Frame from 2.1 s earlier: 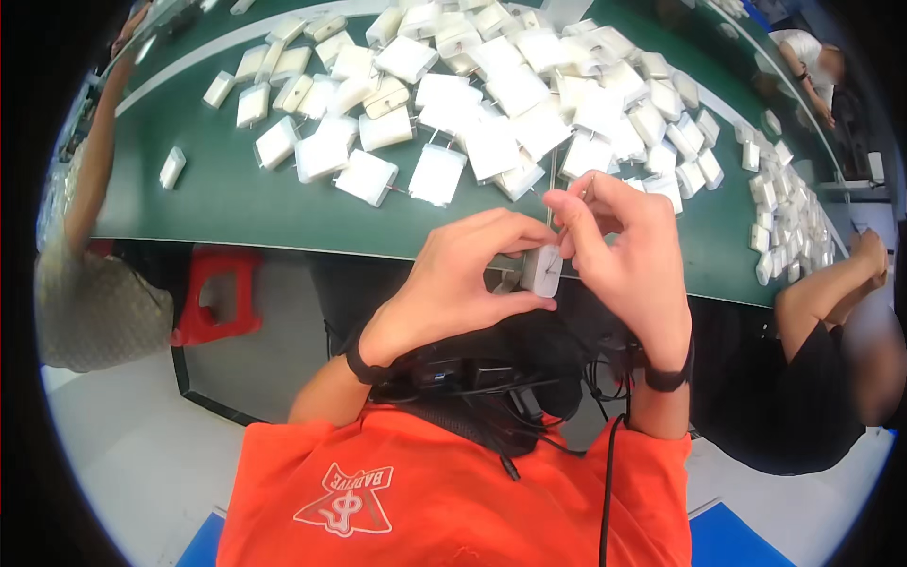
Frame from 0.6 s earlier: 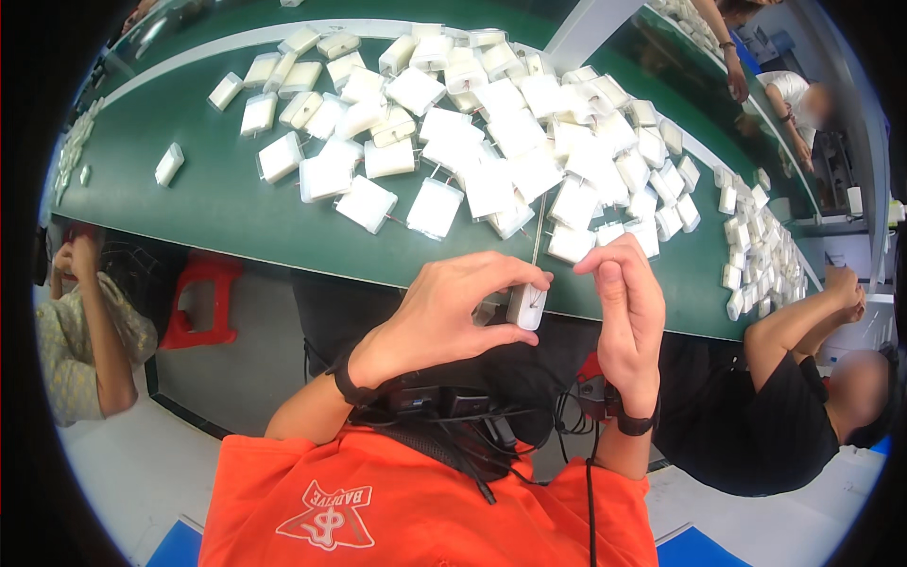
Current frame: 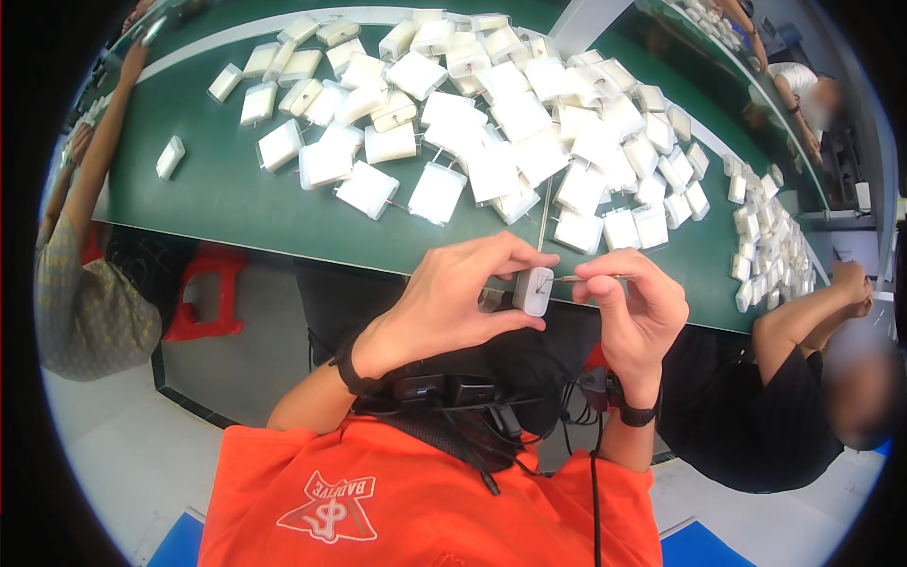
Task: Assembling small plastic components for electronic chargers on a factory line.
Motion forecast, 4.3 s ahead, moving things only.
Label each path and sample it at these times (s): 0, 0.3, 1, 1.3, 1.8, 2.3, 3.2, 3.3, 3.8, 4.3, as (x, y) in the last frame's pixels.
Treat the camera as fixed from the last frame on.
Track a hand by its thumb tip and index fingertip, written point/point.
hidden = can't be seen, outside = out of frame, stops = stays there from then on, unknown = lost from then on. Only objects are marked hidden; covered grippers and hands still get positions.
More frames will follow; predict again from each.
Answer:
white plastic charger component: (533, 289) (535, 291) (536, 298) (537, 289) (496, 29) outside outside outside outside hidden
white plastic charger component: hidden hidden hidden hidden hidden hidden (390, 43) (388, 195) (513, 259) (515, 263)
thin metal pick tool: (588, 278) (582, 270) (549, 260) (634, 258) (648, 264) (633, 258) (638, 259) (634, 258) (632, 271) (575, 267)
left hand: (535, 323)/(537, 261) (537, 323)/(538, 262) (535, 322)/(531, 269) (533, 317)/(541, 260) (499, 66)/(478, 40) outside (357, 82)/(402, 23) (365, 238)/(415, 171) (507, 292)/(528, 237) (507, 295)/(528, 236)
right hand: (580, 275)/(579, 267) (576, 262)/(576, 259) (541, 237)/(551, 251) (670, 238)/(647, 249) (675, 249)/(654, 259) (646, 247)/(633, 259) (650, 251)/(638, 259) (649, 248)/(636, 256) (653, 266)/(630, 264) (538, 268)/(541, 258)

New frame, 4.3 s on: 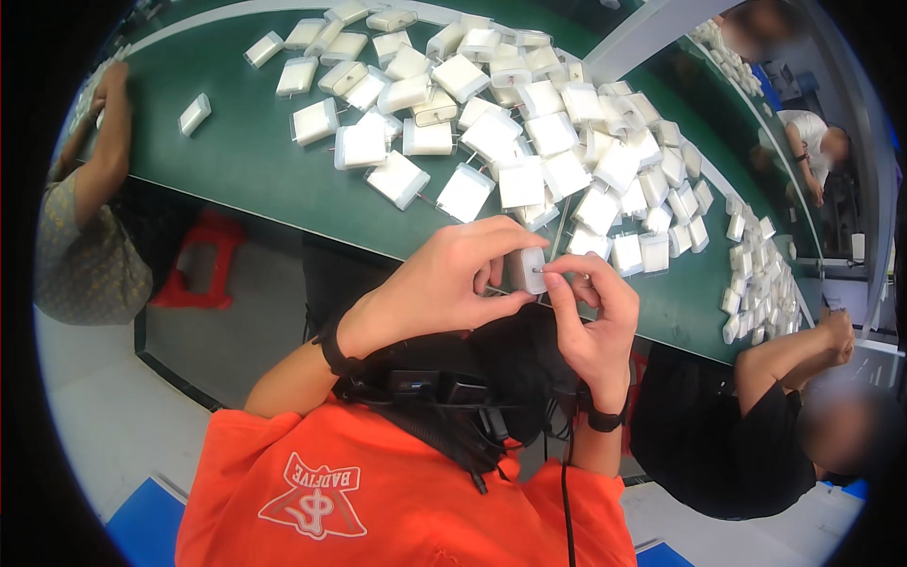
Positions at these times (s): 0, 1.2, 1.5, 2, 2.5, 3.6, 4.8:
white plastic charger component: (527, 269) (518, 285) (520, 285) (524, 283) (526, 285) stops
left hand: (515, 299)/(543, 246) (512, 313)/(530, 262) (510, 318)/(536, 264) (513, 316)/(544, 260) (517, 314)/(549, 267) (519, 317)/(546, 266) (520, 315)/(538, 263)
right hand: (549, 277)/(553, 268) (541, 275)/(546, 271) (541, 272)/(548, 264) (587, 267)/(572, 268) (591, 271)/(584, 266) (578, 268)/(577, 267) (548, 288)/(559, 275)

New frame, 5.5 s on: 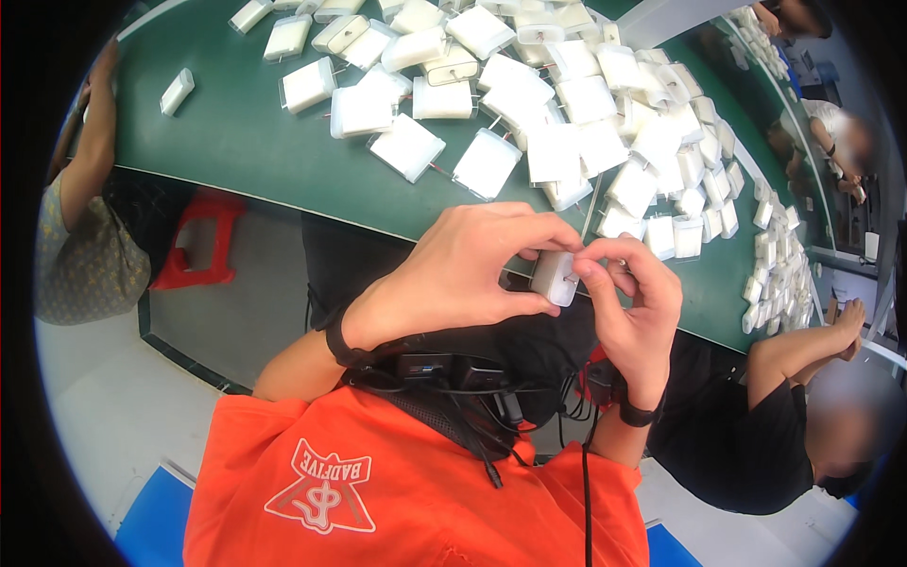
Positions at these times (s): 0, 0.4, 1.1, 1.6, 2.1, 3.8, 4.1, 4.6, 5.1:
thin metal pick tool: (618, 264) (632, 246) (621, 269) (618, 267) (609, 267) hidden (628, 265) (622, 259) (621, 260)
right hand: (576, 264)/(584, 255) (615, 250)/(614, 244) (615, 262)/(622, 254) (612, 257)/(614, 250) (587, 250)/(595, 249) (637, 246)/(614, 234) (626, 257)/(619, 244) (616, 247)/(608, 251) (613, 248)/(607, 251)

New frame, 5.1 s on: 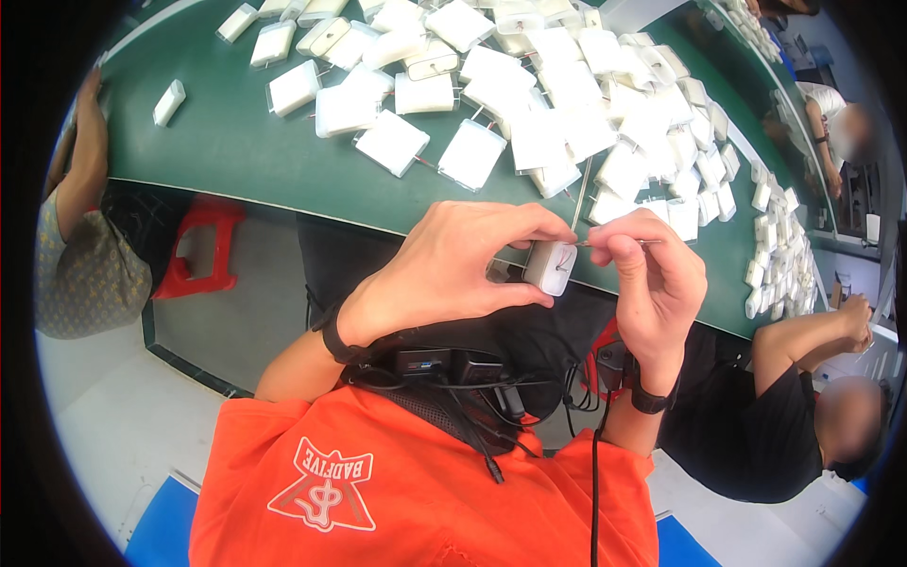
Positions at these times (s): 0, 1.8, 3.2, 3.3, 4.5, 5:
white plastic charger component: hidden hidden (514, 235) (519, 241) (562, 257) (565, 256)
thin metal pick tool: (614, 244) (655, 255) (581, 275) (570, 275) (626, 264) (629, 264)
left hand: (542, 296)/(564, 234) outside (510, 267)/(535, 212) (518, 272)/(539, 215) (549, 287)/(565, 228) (549, 290)/(561, 230)
right hand: (604, 232)/(599, 236) (687, 243)/(662, 251) (552, 282)/(557, 278) (541, 281)/(550, 271) (575, 258)/(587, 224) (580, 254)/(587, 246)

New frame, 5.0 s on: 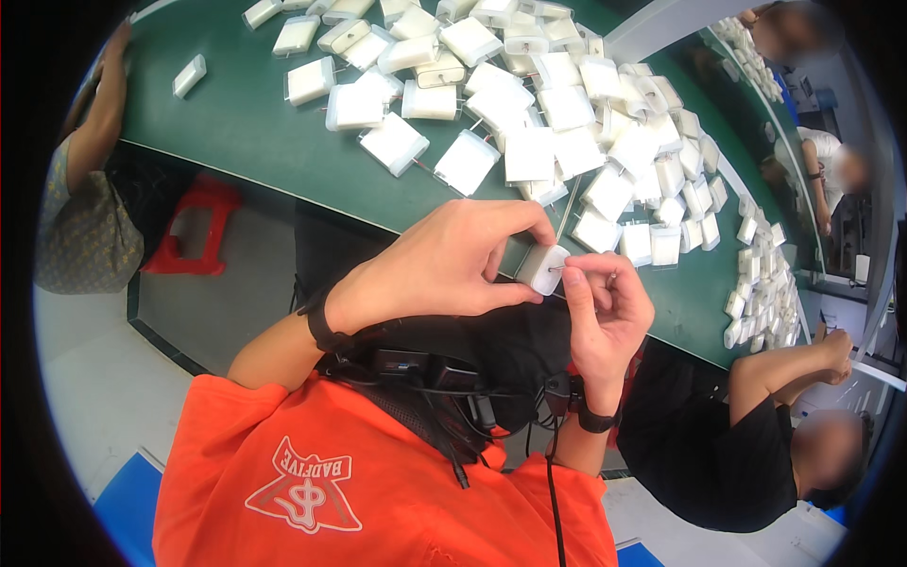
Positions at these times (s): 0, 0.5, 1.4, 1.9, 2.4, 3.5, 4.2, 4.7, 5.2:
thin metal pick tool: (608, 281) (599, 286) (613, 267) (605, 252) (617, 272) (580, 233) (606, 256) (612, 266) (609, 251)
right hand: (561, 268)/(568, 261) (568, 274)/(577, 272) (566, 255)/(576, 248) (614, 250)/(593, 240) (611, 262)/(614, 256) (570, 221)/(573, 229) (550, 269)/(567, 248) (559, 274)/(576, 254) (566, 249)/(580, 239)

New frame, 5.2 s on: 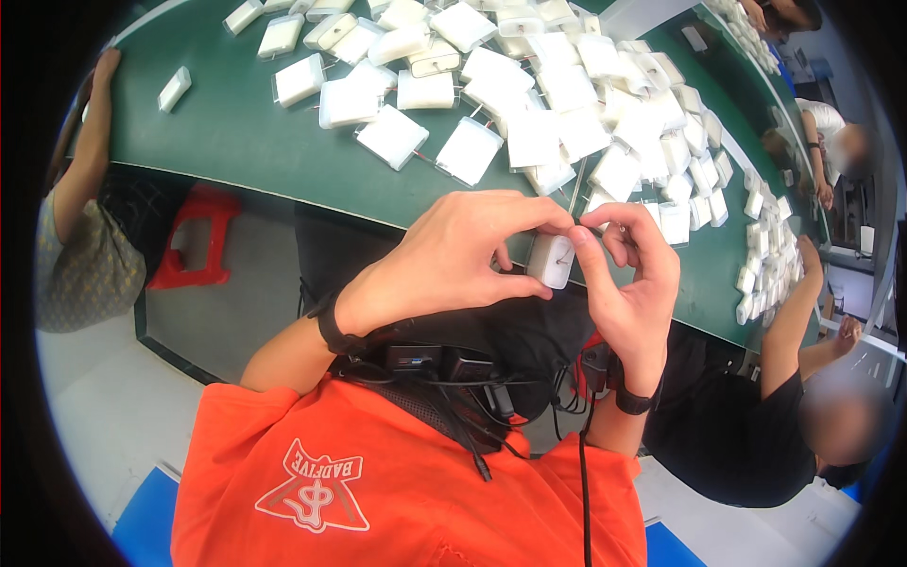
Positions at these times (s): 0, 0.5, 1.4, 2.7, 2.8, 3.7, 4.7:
thin metal pick tool: (621, 232) (638, 273) (624, 249) (614, 247) (616, 248) (614, 250) (605, 250)
right hand: (577, 233)/(590, 222) (576, 273)/(598, 249) (573, 247)/(582, 242) (625, 238)/(612, 239) (624, 239)/(610, 239) (630, 240)/(615, 242) (614, 245)/(610, 248)

